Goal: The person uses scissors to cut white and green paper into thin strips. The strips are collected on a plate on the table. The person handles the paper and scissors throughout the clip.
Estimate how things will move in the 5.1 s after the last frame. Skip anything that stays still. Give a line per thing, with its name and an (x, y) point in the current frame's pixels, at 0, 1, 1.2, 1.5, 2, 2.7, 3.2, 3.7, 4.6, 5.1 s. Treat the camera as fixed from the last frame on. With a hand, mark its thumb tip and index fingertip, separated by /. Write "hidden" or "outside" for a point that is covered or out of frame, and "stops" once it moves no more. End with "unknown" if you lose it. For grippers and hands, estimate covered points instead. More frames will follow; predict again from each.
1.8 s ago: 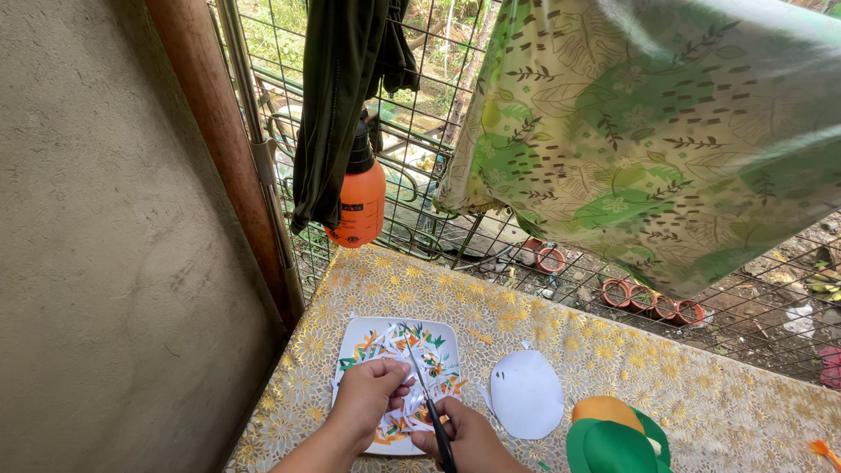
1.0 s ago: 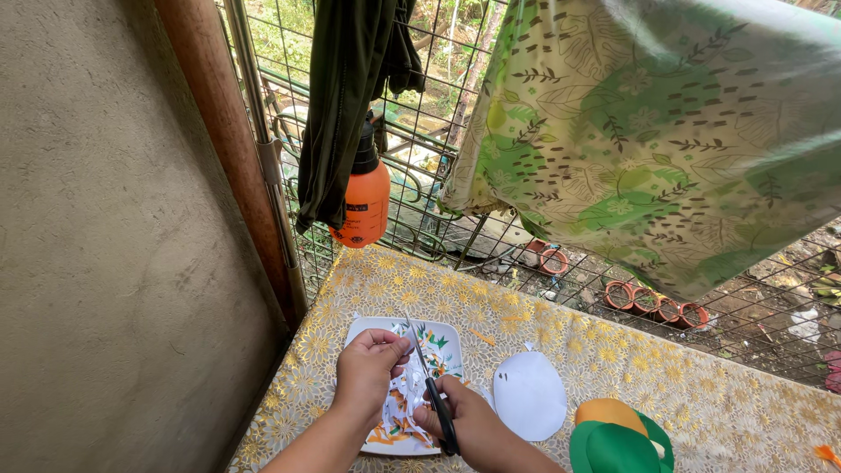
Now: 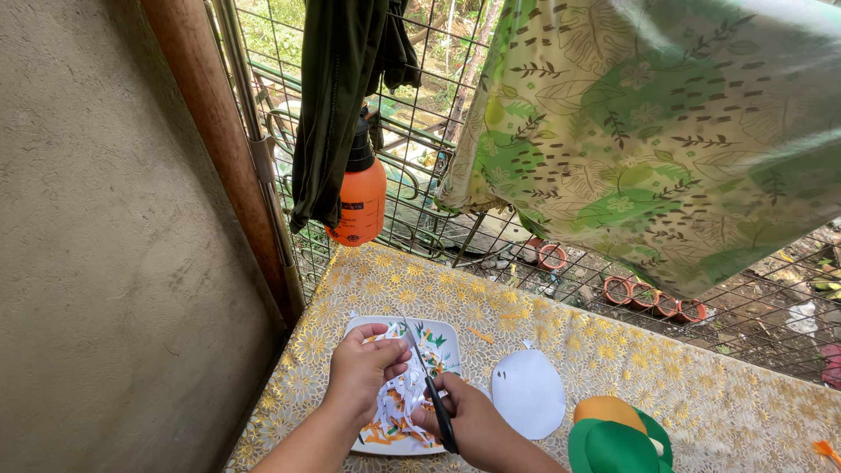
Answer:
black-handled scissors: (430, 381) (432, 386) (428, 396) (427, 400) (516, 402) (603, 406) (608, 383) (476, 310) (502, 348) (443, 296)
green paper circle: (618, 451) (618, 451) (618, 451) (618, 451) (618, 451) (618, 451) (605, 427) (454, 368) (393, 367) (408, 341)
green paper circle: hidden hidden hidden hidden hidden hidden outside (567, 458) (446, 398) (446, 398)
left hand: (400, 341)/(385, 328) (399, 345)/(380, 335) (399, 350)/(382, 339) (396, 355)/(379, 340) (411, 374)/(412, 365) (358, 387)/(362, 376) (340, 393)/(344, 383) (420, 359)/(418, 349) (361, 346)/(378, 350) (392, 341)/(392, 328)
right hand: (413, 415)/(425, 403) (416, 419)/(427, 406) (412, 431)/(424, 412) (414, 444)/(431, 422) (498, 418)/(515, 395) (618, 439)/(619, 403) (608, 415)/(624, 389) (461, 355)/(474, 318) (485, 370)/(505, 355) (433, 338)/(449, 295)

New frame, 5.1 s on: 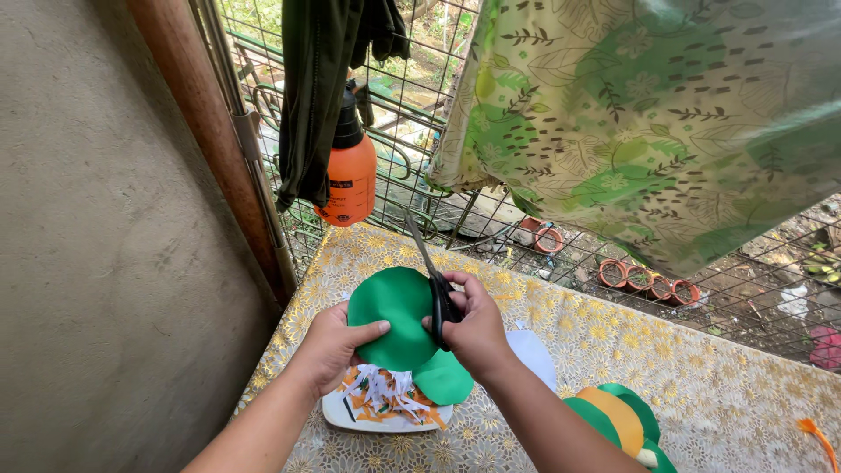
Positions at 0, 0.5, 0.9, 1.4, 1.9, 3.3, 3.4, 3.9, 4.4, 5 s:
black-handled scissors: (435, 279) (457, 279) (473, 277) (447, 282) (433, 343) (423, 354) (422, 361) (413, 375) (414, 376) (418, 366)
green paper circle: (394, 318) (387, 321) (383, 337) (381, 335) (358, 312) (355, 302) (357, 309) (350, 325) (349, 320) (357, 317)
left hand: (383, 323)/(384, 311) (375, 326)/(382, 312) (350, 325)/(378, 324) (374, 336)/(366, 302) (372, 300)/(375, 315) (387, 314)/(384, 313) (388, 322)/(382, 323) (381, 334)/(374, 337) (380, 330)/(374, 333) (389, 335)/(386, 337)
right hand: (424, 321)/(441, 278) (436, 320)/(455, 280) (451, 309)/(465, 278) (437, 325)/(448, 277) (414, 355)/(427, 304) (408, 382)/(411, 372) (407, 389)/(409, 382) (393, 401)/(405, 386) (395, 407)/(404, 390) (400, 401)/(411, 385)

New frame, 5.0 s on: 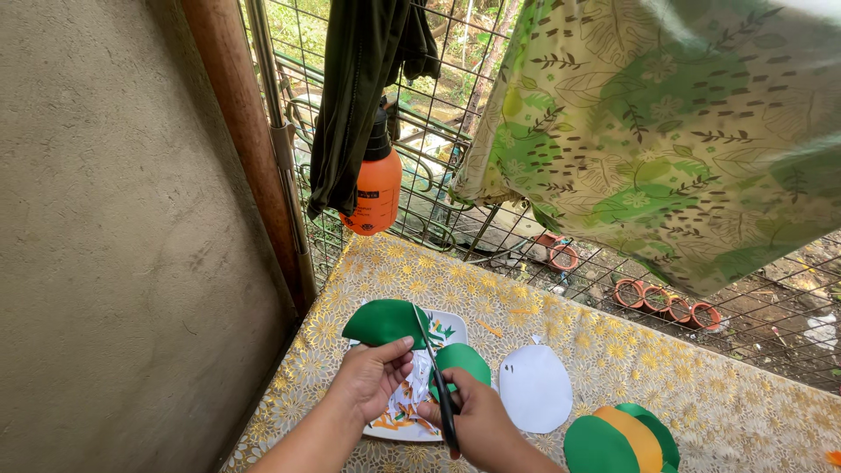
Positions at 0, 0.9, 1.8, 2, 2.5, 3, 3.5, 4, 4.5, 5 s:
black-handled scissors: (436, 373) (441, 377) (436, 389) (449, 382) (445, 384) (441, 374) (446, 383) (436, 382) (432, 374) (430, 390)
green paper circle: (386, 323) (389, 335) (393, 338) (399, 353) (376, 316) (391, 316) (380, 328) (378, 323) (387, 329) (380, 331)
left hand: (408, 341)/(404, 344) (400, 361)/(399, 347) (414, 361)/(410, 350) (406, 383)/(411, 362) (400, 322)/(393, 329) (384, 321)/(384, 328) (372, 337)/(369, 338) (370, 333)/(372, 334) (384, 339)/(383, 336) (377, 343)/(378, 339)
right hand: (419, 407)/(429, 393) (429, 407)/(437, 393) (420, 417)/(427, 406) (440, 414)/(442, 392) (422, 415)/(434, 391) (420, 403)/(429, 387) (428, 408)/(433, 400) (415, 410)/(428, 397) (414, 399)/(425, 398) (411, 416)/(423, 406)

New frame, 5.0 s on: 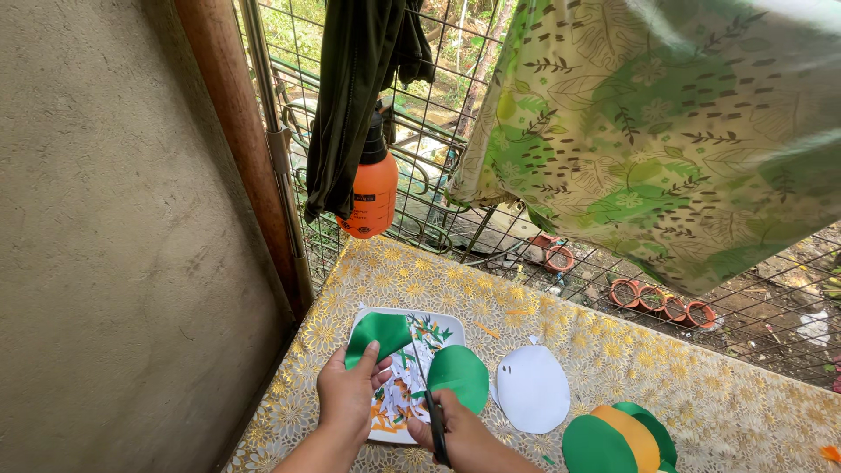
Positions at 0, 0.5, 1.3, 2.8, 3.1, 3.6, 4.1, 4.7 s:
black-handled scissors: (428, 393) (433, 384) (442, 382) (443, 380) (450, 383) (455, 382) (454, 381) (448, 389)
green paper circle: (378, 334) (391, 339) (392, 341) (401, 360) (405, 361) (397, 359) stops
left hand: (375, 345)/(376, 342) (389, 350)/(386, 346) (390, 350)/(392, 347) (400, 367)/(401, 361) (403, 370)/(402, 365) (395, 368)/(394, 362) (393, 364)/(393, 359) (398, 360)/(398, 355)
right hand: (410, 419)/(421, 409) (413, 410)/(426, 412) (429, 412)/(439, 402) (435, 411)/(443, 399) (443, 426)/(445, 392) (451, 435)/(450, 392) (446, 430)/(451, 394) (441, 439)/(449, 408)

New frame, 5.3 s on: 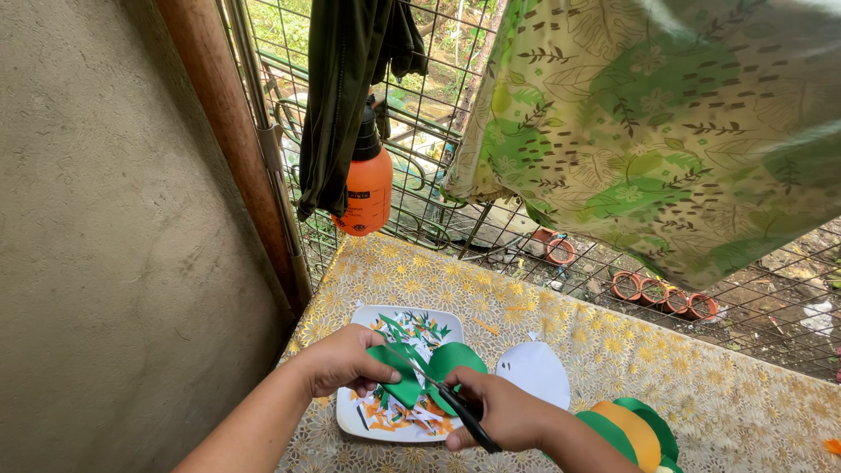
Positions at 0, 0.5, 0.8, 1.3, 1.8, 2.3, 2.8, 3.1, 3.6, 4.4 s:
black-handled scissors: (443, 390) (453, 384) (433, 398) (435, 381) (431, 367) (439, 386) (443, 379) (444, 376) (457, 368) (436, 391)
green paper circle: (397, 373) (388, 341) (394, 344) (392, 339) (393, 328) (390, 340) (397, 336) (397, 330) (391, 339) (400, 351)
left hand: (396, 378)/(393, 370) (390, 346)/(388, 342) (397, 354)/(393, 347) (398, 347)/(394, 344) (402, 335)/(397, 333) (399, 352)/(395, 346) (400, 344)/(401, 340) (397, 337)/(399, 334) (393, 348)/(394, 342) (404, 362)/(401, 357)
right hand: (447, 444)/(446, 397) (444, 426)/(447, 401) (424, 425)/(426, 418) (419, 410)/(433, 408) (418, 392)/(428, 396) (427, 414)/(438, 413) (427, 413)/(439, 404) (432, 404)/(436, 395) (448, 388)/(446, 379) (424, 418)/(425, 408)

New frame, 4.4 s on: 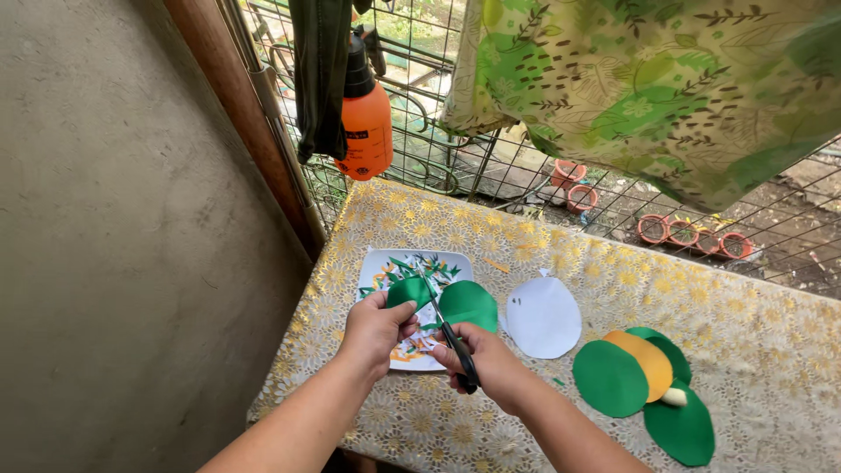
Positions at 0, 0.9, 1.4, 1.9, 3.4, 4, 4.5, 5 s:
black-handled scissors: (444, 327) (432, 336) (443, 335) (441, 333) (455, 327) (463, 329) (449, 253) (456, 303)
left hand: (413, 304)/(410, 300) (410, 302)/(407, 302) (412, 304)/(409, 302) (411, 298)/(408, 299) (412, 308)/(406, 304) (412, 316)/(411, 312) (421, 326)/(418, 264) (401, 288)/(398, 289)
right hand: (433, 351)/(435, 344) (418, 356)/(427, 349) (428, 359)/(437, 354) (428, 359)/(436, 350) (444, 359)/(450, 337) (449, 366)/(455, 334) (429, 295)/(438, 260) (435, 330)/(448, 307)

